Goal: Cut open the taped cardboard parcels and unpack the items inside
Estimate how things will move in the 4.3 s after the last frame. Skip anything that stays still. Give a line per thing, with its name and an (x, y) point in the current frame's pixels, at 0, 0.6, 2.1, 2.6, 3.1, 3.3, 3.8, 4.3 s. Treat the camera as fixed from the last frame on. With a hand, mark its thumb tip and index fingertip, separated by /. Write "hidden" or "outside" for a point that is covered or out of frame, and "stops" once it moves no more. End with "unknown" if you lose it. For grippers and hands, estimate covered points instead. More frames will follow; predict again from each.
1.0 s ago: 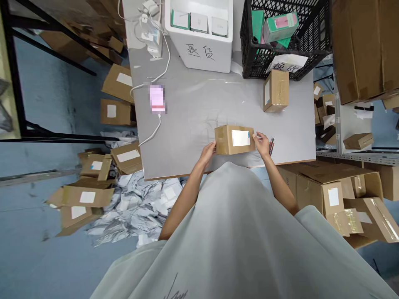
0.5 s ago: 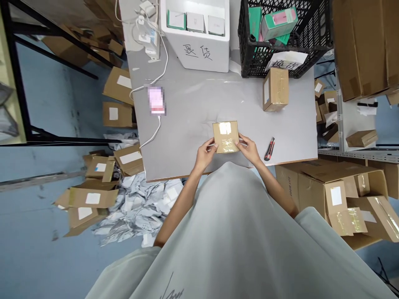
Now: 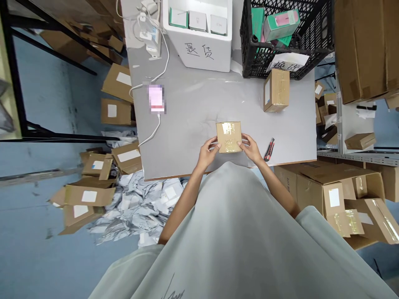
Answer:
long taped cardboard parcel: (229, 137) (220, 153) (234, 139) (234, 139) (234, 139) (234, 139) (225, 146) (223, 149)
taped cardboard parcel with white label: (276, 91) (276, 91) (279, 88) (290, 87) stops
left hand: (221, 144)/(218, 137) (203, 147)/(201, 145) (276, 107)/(267, 102) (288, 106)/(278, 100) (222, 132)/(217, 126) (199, 143)/(195, 141) (214, 152)/(212, 147) (212, 153)/(209, 145)
right hand: (238, 143)/(239, 134) (237, 152)/(239, 150) (271, 103)/(276, 103) (285, 101)/(290, 100) (257, 140)/(259, 137) (245, 152)/(245, 149) (236, 153)/(239, 145) (266, 155)/(272, 152)

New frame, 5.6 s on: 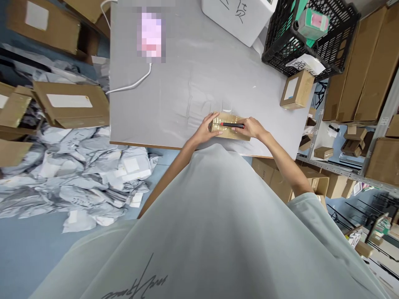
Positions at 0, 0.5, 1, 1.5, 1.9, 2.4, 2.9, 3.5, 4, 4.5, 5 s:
long taped cardboard parcel: hidden (230, 125) (232, 126) (235, 127) (239, 128) (245, 129) (248, 130) (254, 132) (264, 130) (266, 122) (256, 122)
red and black utility knife: (233, 125) (231, 126) (227, 126) (228, 127) (251, 132) (263, 137) (253, 142) (256, 140) (267, 141) (271, 134) (244, 134)
right hand: (232, 128)/(238, 131) (230, 129)/(235, 130) (228, 130)/(233, 130) (232, 130)/(235, 129) (253, 134)/(256, 134) (265, 140)/(266, 140) (252, 144)/(248, 142) (261, 144)/(257, 142) (266, 139)/(262, 140) (267, 135)/(260, 138) (245, 139)/(243, 132)

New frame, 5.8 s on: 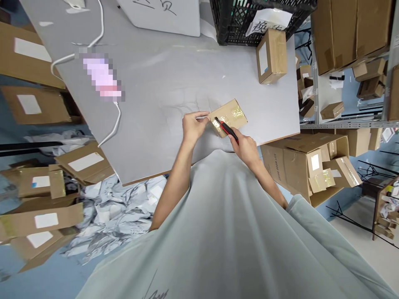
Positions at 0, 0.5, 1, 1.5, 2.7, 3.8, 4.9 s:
red and black utility knife: (228, 130) (226, 131) (224, 135) (225, 137) (231, 141) (228, 137) (247, 119)
left hand: (210, 118)/(210, 114) (209, 118)/(209, 113) (208, 119)/(210, 115) (207, 119)/(210, 117) (216, 127)/(210, 117) (212, 121)/(210, 118) (240, 124)/(240, 114)
right hand: (230, 136)/(230, 128) (229, 136)/(227, 129) (228, 143)/(230, 140) (229, 145)/(231, 140) (235, 145)/(233, 140) (232, 142)/(231, 136) (251, 125)/(248, 119)

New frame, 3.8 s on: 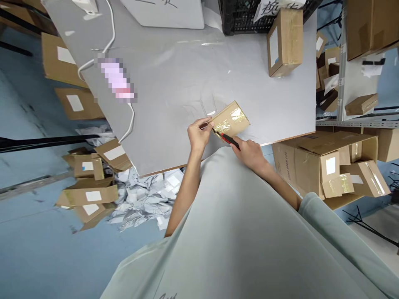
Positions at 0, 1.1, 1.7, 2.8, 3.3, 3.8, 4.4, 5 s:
long taped cardboard parcel: (229, 121) (226, 117) (226, 118) (226, 123) (207, 130) (225, 127) stops
red and black utility knife: (229, 140) (250, 120) (243, 120) (267, 132) (238, 116) (249, 107) (226, 132) (222, 133)
left hand: (213, 122)/(211, 118) (242, 125)/(243, 113) (244, 130)/(243, 117) (239, 136)/(237, 115) (193, 149)/(190, 125) (208, 138)/(204, 132) stops
right hand: (232, 145)/(232, 138) (253, 128)/(252, 120) (247, 132)/(245, 116) (264, 139)/(266, 134) (232, 122)/(235, 126) (246, 114)/(247, 121) (228, 136)/(226, 132) (226, 136)/(227, 134)

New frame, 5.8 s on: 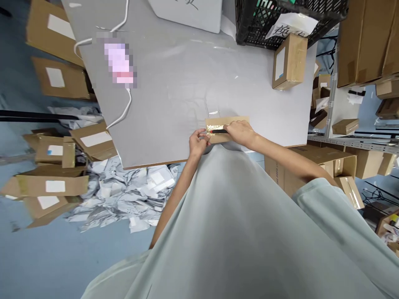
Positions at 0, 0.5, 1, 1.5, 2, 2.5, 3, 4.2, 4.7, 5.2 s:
long taped cardboard parcel: (227, 130) (229, 129) (230, 130) (235, 125) (227, 124) (220, 129) (220, 128) (221, 133) (225, 134) (217, 126)
red and black utility knife: (219, 131) (262, 130) (273, 127) (277, 133) (251, 134) (227, 140) (214, 144) (210, 150) (216, 153) (237, 149)
right hand: (228, 131)/(228, 131) (268, 131)/(266, 130) (273, 130)/(269, 128) (275, 134)/(270, 138) (249, 139)/(247, 143) (223, 147)/(225, 151) (215, 150)/(215, 140) (212, 160)/(217, 154) (219, 162)/(222, 157) (240, 158)/(239, 150)

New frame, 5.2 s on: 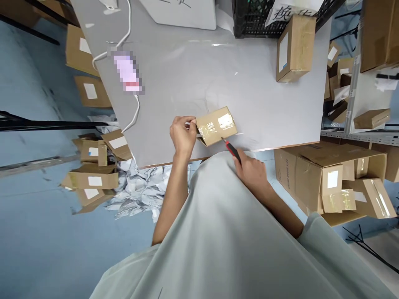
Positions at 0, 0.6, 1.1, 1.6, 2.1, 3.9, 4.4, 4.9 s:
long taped cardboard parcel: (216, 126) (219, 128) (218, 129) (219, 130) (219, 131) (214, 131) (207, 132) (228, 126)
red and black utility knife: (233, 150) (246, 136) (239, 134) (237, 140) (237, 142) (265, 125) (264, 130) (264, 130)
left hand: (194, 121)/(196, 118) (232, 133)/(233, 129) (232, 141)/(234, 128) (234, 143)/(236, 131) (235, 144)/(236, 133) (215, 150)/(200, 119) (202, 154)/(180, 124) (210, 133)/(208, 127)
right hand: (235, 159)/(237, 151) (248, 145)/(247, 135) (241, 143)/(245, 131) (240, 152)/(246, 140) (239, 152)/(246, 140) (263, 131)/(262, 127) (225, 126)/(227, 127) (245, 128)/(248, 131)

